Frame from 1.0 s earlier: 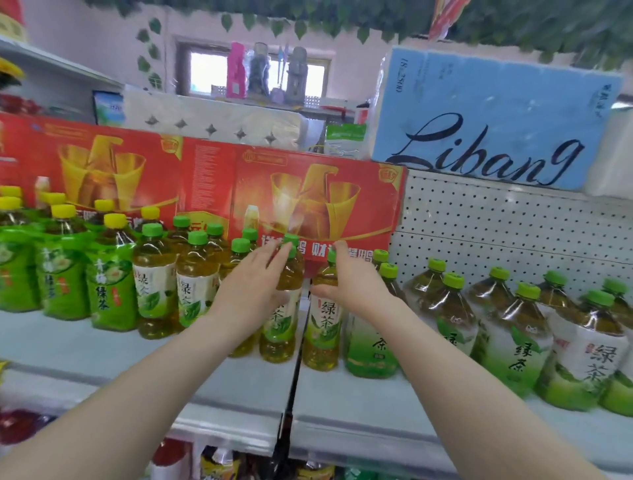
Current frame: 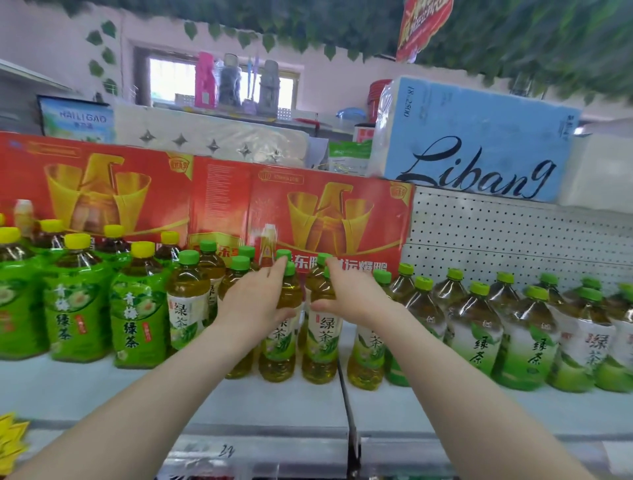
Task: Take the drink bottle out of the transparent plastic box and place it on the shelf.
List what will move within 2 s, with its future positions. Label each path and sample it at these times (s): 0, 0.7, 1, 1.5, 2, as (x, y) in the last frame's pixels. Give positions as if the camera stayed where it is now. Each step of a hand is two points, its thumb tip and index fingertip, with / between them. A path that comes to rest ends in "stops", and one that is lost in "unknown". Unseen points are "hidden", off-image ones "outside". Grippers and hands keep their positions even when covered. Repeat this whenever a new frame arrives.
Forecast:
left hand: (302, 305)/(283, 246) (270, 300)/(251, 238) (257, 306)/(240, 243) (209, 281)/(197, 232) (208, 280)/(178, 242)
right hand: (309, 303)/(327, 258) (269, 300)/(291, 254) (270, 298)/(294, 255) (250, 276)/(271, 232) (215, 288)/(238, 247)

